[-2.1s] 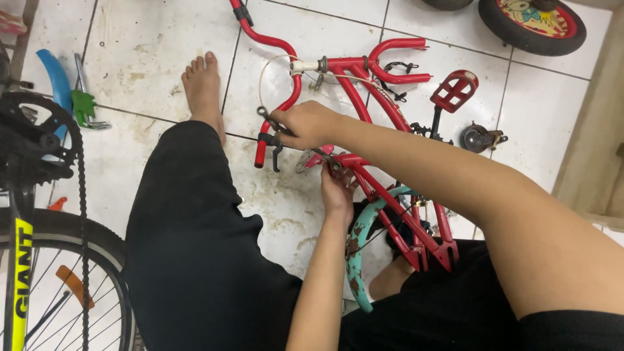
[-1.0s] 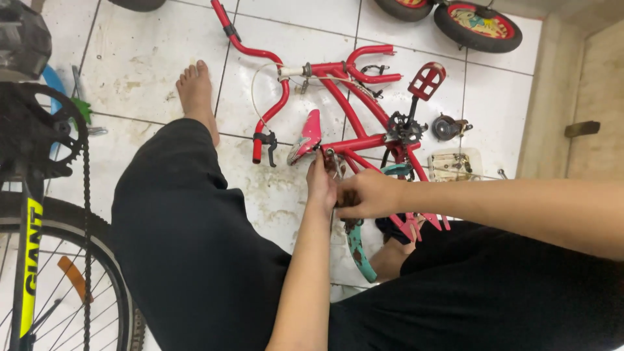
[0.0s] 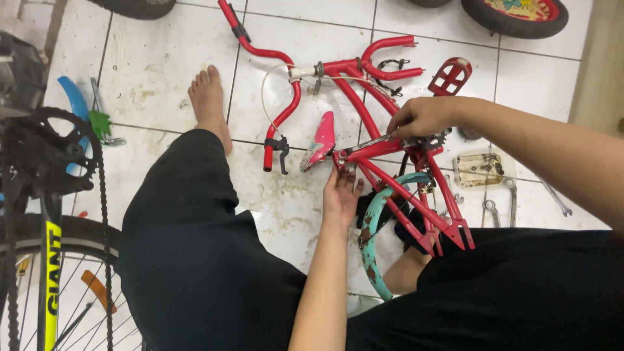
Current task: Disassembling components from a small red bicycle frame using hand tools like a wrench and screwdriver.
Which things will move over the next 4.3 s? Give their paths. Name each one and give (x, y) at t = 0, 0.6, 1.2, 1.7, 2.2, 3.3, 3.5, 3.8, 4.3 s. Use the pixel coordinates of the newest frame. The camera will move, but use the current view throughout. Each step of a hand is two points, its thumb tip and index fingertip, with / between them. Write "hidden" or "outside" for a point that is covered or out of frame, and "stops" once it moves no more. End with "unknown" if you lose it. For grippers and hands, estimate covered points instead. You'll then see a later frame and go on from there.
long metal wrench: (380, 141) (381, 148) (359, 135) (343, 130) (289, 148) (412, 205) (389, 198) (376, 198) (361, 202)
left hand: (334, 161)/(340, 164) (331, 168)/(341, 176) (333, 164)/(339, 179) (335, 164)/(339, 178) (332, 159)/(339, 170) stops
right hand: (396, 132)/(392, 130) (395, 148)/(395, 148) (364, 125)/(369, 121) (338, 125)/(344, 111) (282, 150)/(276, 149) (366, 172)/(369, 169) (351, 163)/(362, 161) (336, 163)/(348, 161) (339, 165)/(348, 162)

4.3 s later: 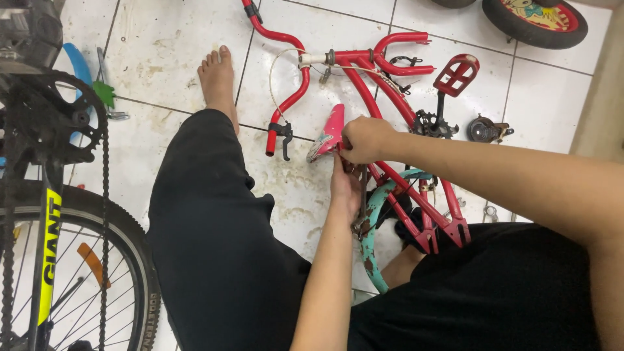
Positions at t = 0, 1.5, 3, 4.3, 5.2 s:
left hand: (333, 148)/(349, 156) (336, 149)/(345, 162) (332, 153)/(344, 162) (337, 155)/(344, 168) (334, 157)/(341, 173)

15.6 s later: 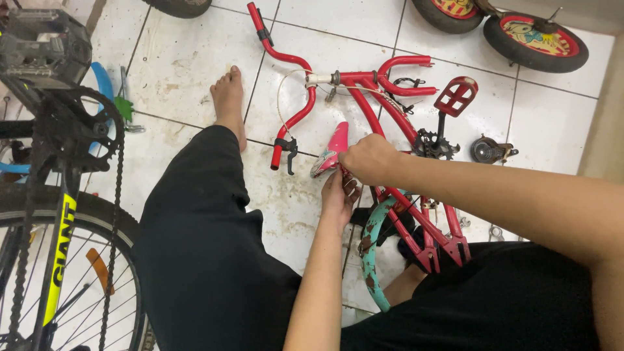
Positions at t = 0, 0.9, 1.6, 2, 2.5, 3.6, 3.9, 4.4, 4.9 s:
long metal wrench: (373, 198) (373, 194) (370, 192) (373, 186) (394, 172) (415, 173) stops
silver bolt: hidden hidden hidden hidden (365, 123) (380, 132) stops
small metal nut: hidden hidden hidden hidden (339, 132) (365, 137) stops
left hand: (339, 164)/(344, 174) (340, 166)/(346, 181) (333, 171)/(342, 176) (325, 169)/(333, 172) (336, 137)/(330, 127) (366, 145)/(361, 135) stops
right hand: (357, 165)/(356, 161) (357, 168)/(355, 160) (351, 164)/(351, 157) (356, 153)/(357, 146) (386, 121)/(383, 111) (403, 132)/(404, 125) (402, 133)/(403, 127) (394, 133)/(399, 127) (396, 136)/(400, 129)

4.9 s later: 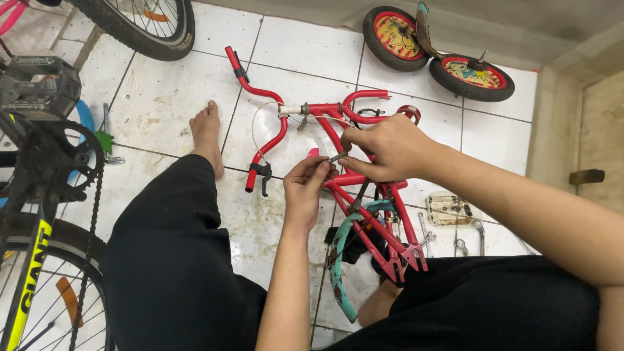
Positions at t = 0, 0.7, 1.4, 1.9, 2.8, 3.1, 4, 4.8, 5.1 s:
long metal wrench: (364, 188) (371, 185) (358, 189) (354, 186) (363, 187) (349, 179) (368, 192) stops
silver bolt: (337, 157) (333, 157) (324, 155) (320, 156) (323, 158) (323, 156) (326, 156) (330, 161) (330, 160)
small metal nut: (328, 161) (325, 160) (316, 158) (315, 158) (318, 160) (316, 159) (322, 159) (326, 164) (325, 163)
left hand: (327, 165)/(326, 158) (324, 163)/(324, 157) (312, 161)/(313, 156) (312, 161)/(313, 157) (318, 164)/(316, 157) (311, 161)/(315, 157) (319, 161)/(324, 158) (322, 163)/(328, 165) (325, 164)/(329, 168)
right hand: (348, 156)/(351, 150) (345, 153)/(345, 146) (331, 153)/(335, 149) (330, 150)/(338, 147) (336, 149)/(336, 150) (335, 154)/(336, 148) stops

